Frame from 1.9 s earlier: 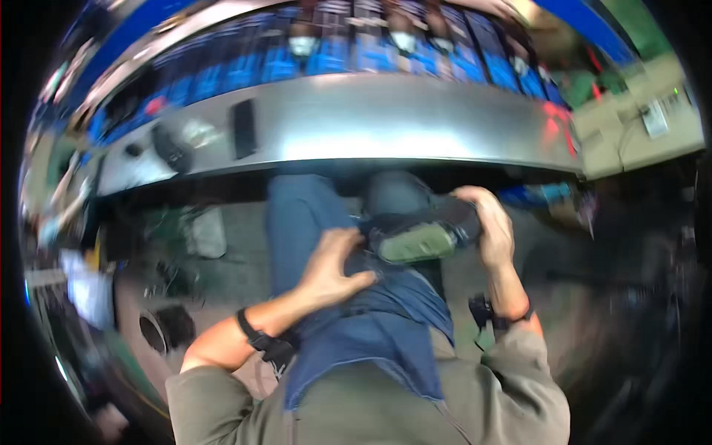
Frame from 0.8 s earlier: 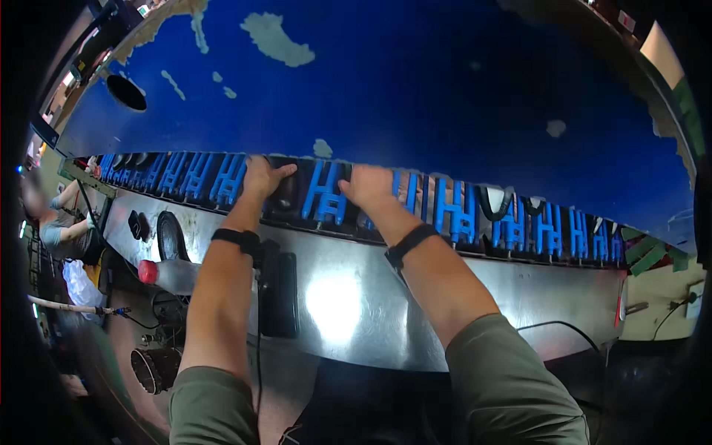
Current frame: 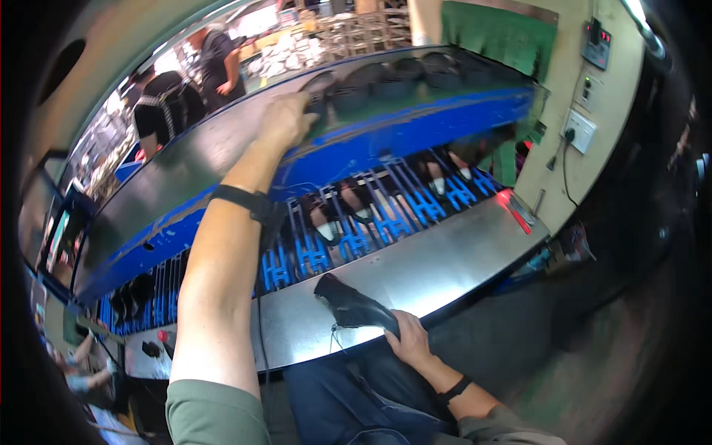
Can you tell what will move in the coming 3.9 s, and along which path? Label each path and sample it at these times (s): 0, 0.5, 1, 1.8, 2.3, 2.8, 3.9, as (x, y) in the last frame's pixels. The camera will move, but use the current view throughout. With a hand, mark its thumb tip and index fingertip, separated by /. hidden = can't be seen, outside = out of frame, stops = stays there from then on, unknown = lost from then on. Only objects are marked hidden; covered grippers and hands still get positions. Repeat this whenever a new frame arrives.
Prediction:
black leather shoe upper on a last: (356, 306) (376, 355) outside outside outside outside (388, 430)
black rubber sole: (319, 93) (312, 400) (329, 410) (311, 437) (319, 429) (328, 437) (367, 408)
left hand: (314, 119)/(306, 106) (371, 444)/(362, 443) (288, 373)/(293, 368) (284, 420)/(329, 415) (291, 430)/(333, 419) outside/(337, 426) (385, 441)/(347, 394)
right hand: (389, 331)/(395, 310) (361, 334)/(364, 308) (399, 409)/(381, 399) (385, 442)/(360, 435) (383, 438)/(366, 438) (388, 440)/(373, 441) (415, 397)/(379, 400)

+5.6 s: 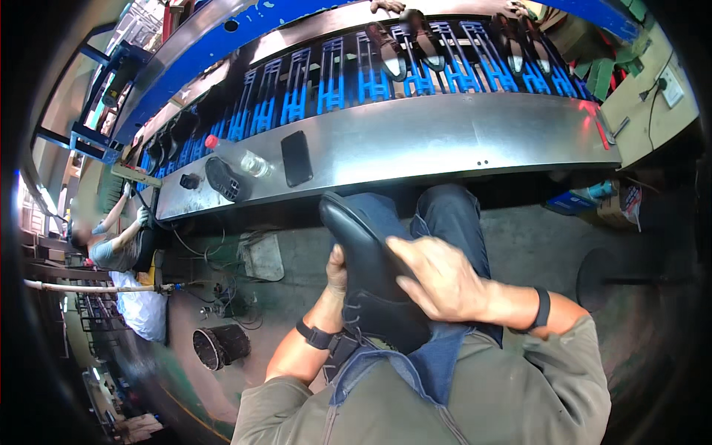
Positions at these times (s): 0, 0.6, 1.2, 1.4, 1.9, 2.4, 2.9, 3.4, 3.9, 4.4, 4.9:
black leather shoe upper on a last: (373, 278) (387, 199) (387, 172) (393, 161) (396, 156) (430, 251) (378, 249) (478, 256) (458, 217) (290, 89) (282, 90)
black leather shoe upper on a last: (388, 50) (388, 50) (388, 50) (388, 50) (388, 50) (388, 50) (388, 50) (388, 50) (388, 50) (373, 55) (491, 89)
black rubber sole: (378, 243) (393, 238) (395, 229) (399, 220) (403, 215) (422, 312) (391, 222) (479, 244) hidden hidden hidden
left hand: (331, 246)/(378, 231) (355, 258)/(354, 207) (399, 215)/(383, 194) (404, 206)/(391, 191) (402, 202)/(384, 181) (411, 280)/(402, 211) (345, 218)/(374, 216) (444, 291)/(458, 245) (447, 256)/(445, 212) (291, 92)/(269, 87) (398, 83)/(400, 54)
right hand: (405, 283)/(392, 242) (370, 208)/(380, 149) (414, 209)/(416, 185) (408, 208)/(412, 185) (401, 175)/(398, 172) (449, 183)/(434, 176) (413, 260)/(417, 231) (518, 236)/(497, 242) (493, 194)/(479, 208) (374, 70)/(390, 63) (521, 163)/(527, 148)

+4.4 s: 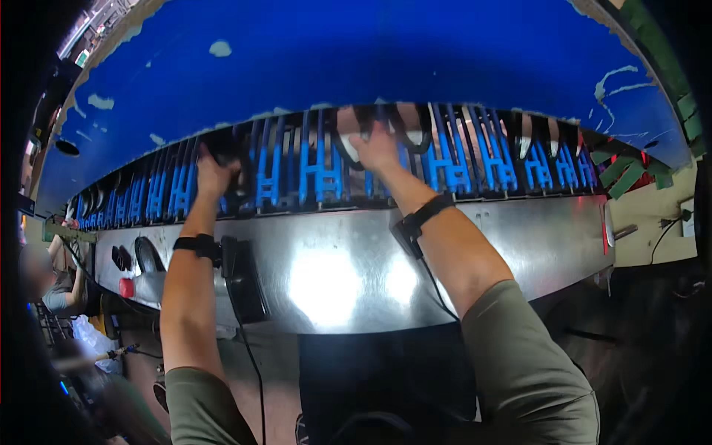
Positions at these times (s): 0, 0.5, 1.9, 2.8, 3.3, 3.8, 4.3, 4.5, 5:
black leather shoe upper on a last: (226, 156) (211, 168) stops
black leather shoe upper on a last: (354, 133) (518, 296) outside outside outside outside outside outside outside
black rubber sole: hidden hidden (361, 411) outside outside outside outside (419, 439) (454, 430)
left hand: (228, 159)/(200, 147) (403, 242)/(418, 191) (339, 397)/(325, 393) outside outside outside outside outside outside/(467, 435)
right hand: (346, 139)/(369, 125) (523, 308)/(532, 284) (536, 416)/(559, 387) outside/(427, 427) outside/(421, 436) outside/(422, 436) outside/(426, 434) (470, 432)/(435, 420) (478, 425)/(450, 416)

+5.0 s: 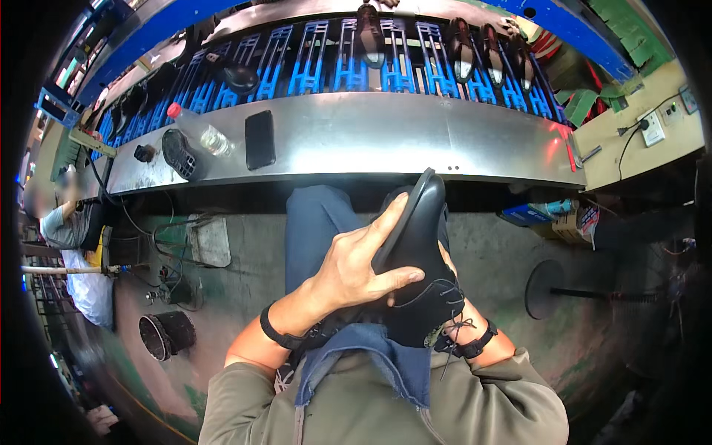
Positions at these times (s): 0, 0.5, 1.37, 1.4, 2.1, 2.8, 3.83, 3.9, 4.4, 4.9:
black leather shoe upper on a last: (418, 267) (324, 260) (345, 255) (346, 255) (377, 215) (380, 156) (409, 249) (409, 247) (366, 259) (466, 251)
black rubber sole: (398, 228) (361, 219) (376, 229) (378, 228) (379, 270) (384, 215) (403, 280) (397, 281) hidden hidden
left hand: (417, 278)/(401, 194) (311, 228)/(338, 208) (311, 209)/(348, 209) (315, 207)/(352, 209) (377, 263)/(364, 226) (382, 203)/(371, 185) (393, 307)/(376, 237) (394, 300)/(382, 228) (347, 243)/(345, 213) (387, 279)/(393, 244)
right hand: (428, 245)/(399, 237) (381, 264)/(386, 247) (387, 295)/(392, 258) (389, 288)/(394, 254) (368, 217)/(377, 177) (390, 208)/(398, 180) (449, 242)/(406, 225) (463, 239)/(415, 212) (359, 234)/(368, 190) (505, 236)/(481, 225)

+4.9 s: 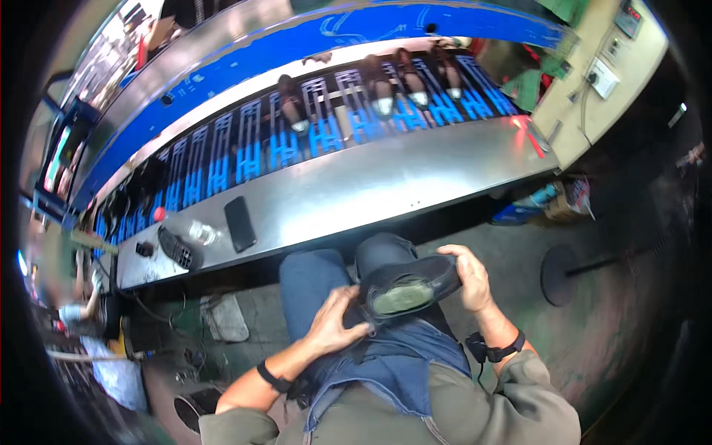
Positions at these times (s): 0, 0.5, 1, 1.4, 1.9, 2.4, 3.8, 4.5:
black leather shoe upper on a last: (409, 287) (337, 211) (239, 160) (228, 151) stops
black leather shoe upper on a last: (293, 105) (293, 105) (293, 105) (293, 105) (293, 129) (337, 137) (426, 307) (357, 346)
black rubber sole: hidden hidden hidden outside outside outside (326, 308) (326, 314)
left hand: (362, 324)/(362, 292) (351, 244)/(340, 219) (244, 159)/(221, 152) (290, 151)/(284, 130) (295, 136)/(300, 114) (299, 6)/outside (264, 271)/(297, 251) (298, 298)/(350, 290)
right hand: (456, 258)/(434, 254) (387, 168)/(376, 183) (292, 140)/(304, 133) (353, 133)/(351, 128) (288, 132)/(304, 115) (379, 156)/(366, 165) (463, 265)/(415, 283) (405, 327)/(368, 324)

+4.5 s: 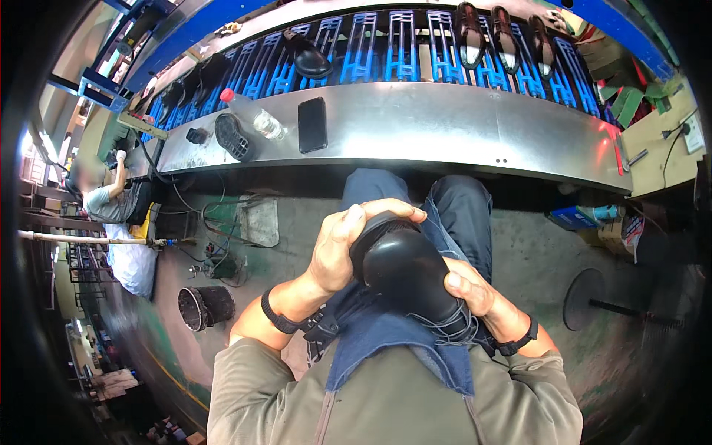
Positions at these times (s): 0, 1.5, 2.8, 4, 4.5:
black leather shoe upper on a last: (409, 276) (420, 273) (413, 242) (429, 145) (435, 116)
black rubber sole: (373, 234) (377, 242) (434, 226) (420, 210) (426, 208)
left hand: (350, 205)/(408, 216) (404, 286)/(385, 210) (379, 204)/(394, 186) (423, 195)/(416, 176) (431, 194)/(411, 155)
right hand: (448, 278)/(409, 262) (450, 276)/(413, 266) (429, 287)/(426, 257) (429, 196)/(439, 173) (438, 162)/(434, 156)

